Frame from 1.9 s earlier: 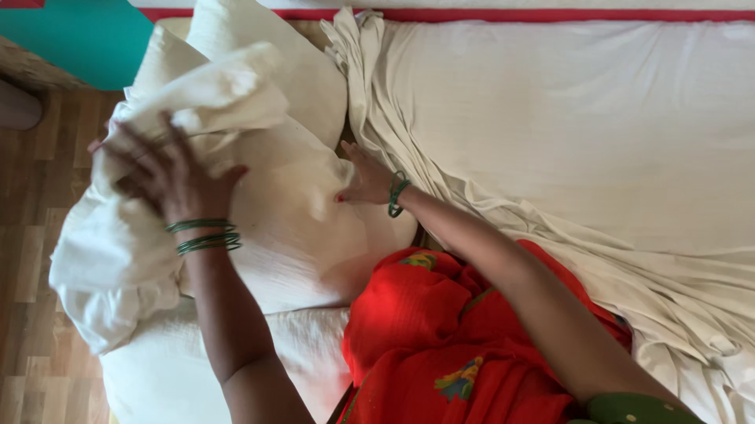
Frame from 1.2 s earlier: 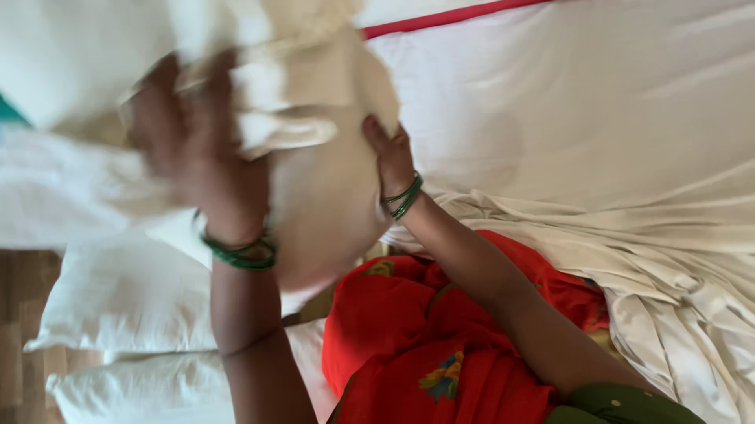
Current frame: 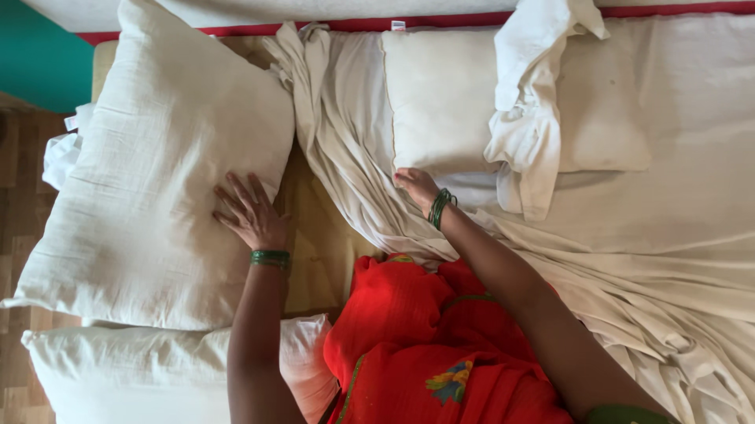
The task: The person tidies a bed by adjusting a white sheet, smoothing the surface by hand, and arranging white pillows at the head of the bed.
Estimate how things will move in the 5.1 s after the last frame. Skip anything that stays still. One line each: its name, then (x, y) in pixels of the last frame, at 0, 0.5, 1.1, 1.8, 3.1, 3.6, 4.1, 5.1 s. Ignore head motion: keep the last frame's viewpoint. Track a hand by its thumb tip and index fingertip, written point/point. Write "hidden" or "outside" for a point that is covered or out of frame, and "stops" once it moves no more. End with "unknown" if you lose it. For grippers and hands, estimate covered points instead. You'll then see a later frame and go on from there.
large white pillow: (159, 177) (182, 109) (532, 101) (509, 151) stops
stained cream pillow: hidden (164, 227) (164, 227) (164, 227) (229, 189) (409, 105) (551, 93) (460, 134)
bunched white pillowcase: (63, 153) (63, 153) (63, 153) (63, 153) (149, 208) (464, 103) (504, 46) (468, 61)
left hand: (287, 218)/(251, 181) (150, 153)/(146, 130) (454, 183)/(479, 142) (322, 238)/(317, 209) (234, 231)/(213, 209) (458, 155)/(471, 126) (487, 97)/(508, 56) (239, 292)/(222, 290)
right hand: (395, 177)/(398, 171) (401, 183)/(399, 178) (470, 176)/(471, 169) (328, 222)/(322, 205) (273, 196)/(262, 198) (472, 138)/(459, 109) (500, 122)/(500, 134) (398, 171)/(403, 131)

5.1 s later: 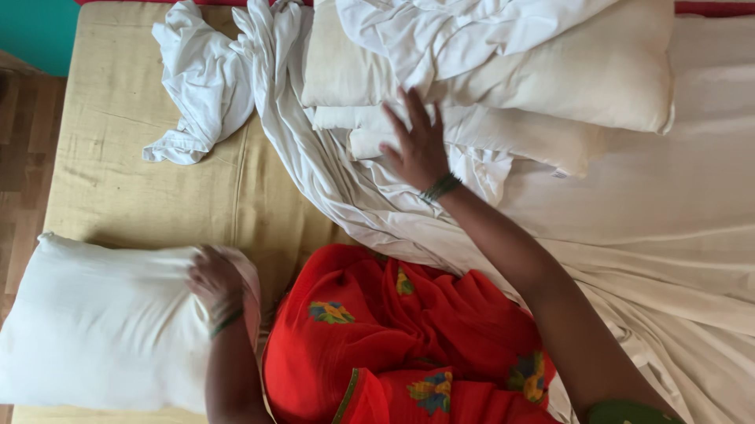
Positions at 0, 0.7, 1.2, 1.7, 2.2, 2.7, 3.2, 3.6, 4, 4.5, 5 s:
plump white pillow: (130, 327) (258, 119) (335, 90) (386, 70) (421, 57) stops
white bed sheet: (613, 247) (613, 247) (560, 257) (528, 239) (500, 254) (507, 272) (519, 274) (519, 276) (517, 267) (515, 253) (501, 254)
left hand: (222, 251)/(206, 247) (395, 87)/(380, 26) (385, 249)/(402, 219) (330, 227)/(338, 226) (308, 222)/(320, 223) (293, 209)/(301, 205) (358, 215)/(362, 201) (347, 218)/(352, 217) (354, 225)/(356, 214) (354, 228)/(354, 219) (338, 200)/(338, 191)
right hand: (381, 144)/(386, 100) (435, 113)/(529, 57) unknown

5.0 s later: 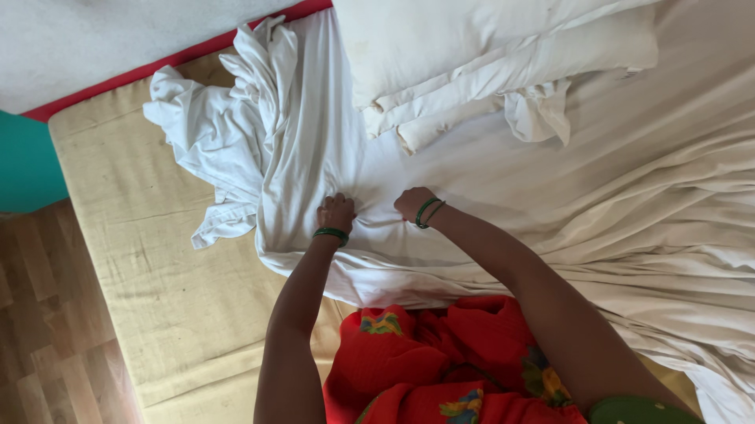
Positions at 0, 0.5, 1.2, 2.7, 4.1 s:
white bed sheet: (531, 206) (528, 205) (514, 199) (517, 199) (499, 195)
left hand: (354, 217)/(350, 209) (338, 204)/(334, 196) (298, 201)/(275, 194) (308, 238)/(289, 182) (313, 239)/(295, 187)
right hand: (404, 217)/(407, 216) (375, 226)/(376, 210) (376, 225)/(378, 218) (347, 204)/(337, 177) (355, 217)/(359, 195)

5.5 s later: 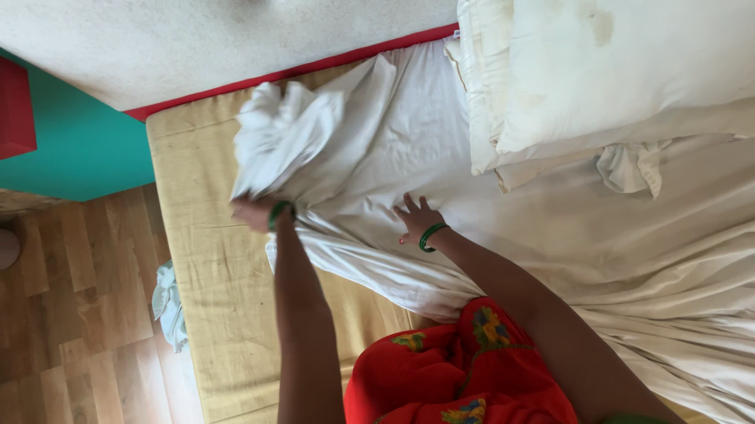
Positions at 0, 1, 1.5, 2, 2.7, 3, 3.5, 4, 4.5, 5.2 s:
crumpled white pillowcase: (271, 132) (235, 163) stops
white bed sheet: (537, 241) (508, 227) (483, 222) (481, 220) (476, 210) (446, 217) (439, 212) (450, 209) (440, 205) (447, 209)
left hand: (261, 196)/(251, 195) (346, 163)/(325, 142) (317, 108)/(311, 103) (279, 97)/(267, 91) (337, 113)/(309, 82) (340, 113)/(318, 81) (343, 110)/(333, 83) (361, 99)/(340, 72) (366, 100)/(334, 71) (368, 98)/(337, 70)
right hand: (401, 245)/(392, 206) (374, 206)/(378, 159) (374, 211)/(376, 162) (375, 209)/(377, 159) (376, 195)/(380, 153) (358, 103)/(365, 77) (345, 96)/(358, 70) (376, 91)/(378, 75) (363, 84)/(376, 60) (388, 87)/(394, 70)

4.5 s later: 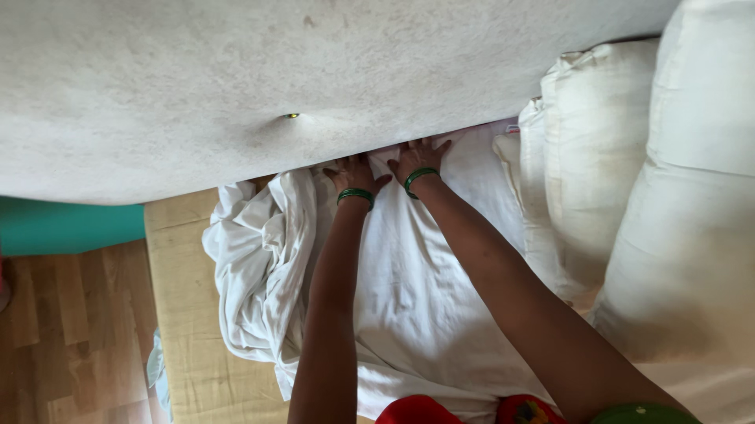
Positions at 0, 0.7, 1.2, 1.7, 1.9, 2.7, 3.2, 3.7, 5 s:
white bed sheet: (466, 306) (472, 309) (477, 307) (477, 310) (469, 319) (503, 306) (529, 330) (534, 358) (553, 335)
left hand: (392, 179)/(359, 145) (395, 179)/(362, 145) (400, 179)/(368, 144) (394, 213)/(365, 168) (391, 215)/(362, 164) (387, 190)/(359, 153) (344, 264)/(324, 234) (346, 269)/(328, 236) (346, 331)/(331, 300)
right hand: (390, 162)/(406, 135) (416, 163)/(424, 142) (408, 156)/(432, 135) (409, 166)/(431, 138) (402, 202)/(421, 168) (398, 228)/(412, 195) (396, 221)/(408, 190) (399, 285)/(398, 240) (403, 286)/(393, 231)

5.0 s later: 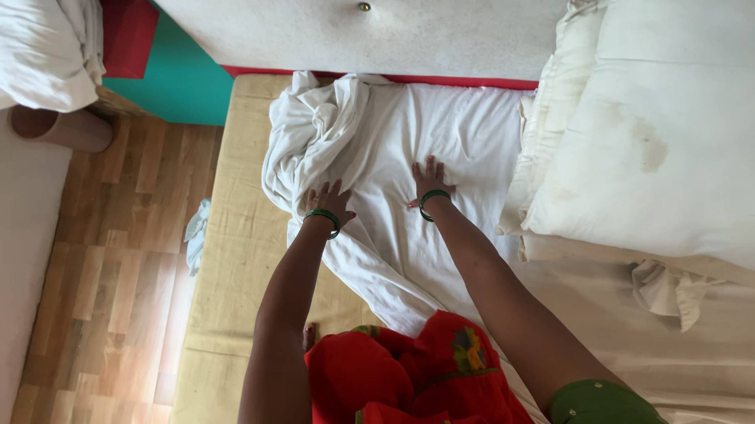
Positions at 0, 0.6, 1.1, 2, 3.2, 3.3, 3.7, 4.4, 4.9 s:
crumpled white pillowcase: (301, 135) (301, 135) (295, 133) (307, 143) (390, 152) (471, 151) (463, 174) stops
white bed sheet: (519, 277) (497, 277) (488, 264) (464, 266) (426, 282) (466, 289) (486, 286) (469, 279) (458, 274)
left hand: (354, 216)/(350, 191) (368, 183)/(373, 157) (318, 152)/(321, 125) (286, 147)/(281, 129) (288, 189)/(268, 166) (308, 200)/(298, 187) (258, 193)/(253, 177) (195, 163)/(176, 145) (311, 173)/(313, 158)
right hand: (409, 209)/(416, 162) (419, 218)/(425, 175) (418, 194)/(432, 171) (360, 183)/(367, 180) (422, 148)/(426, 143) (460, 144)/(470, 136) (395, 189)/(415, 183) (305, 262)/(306, 244) (307, 262)/(305, 254)

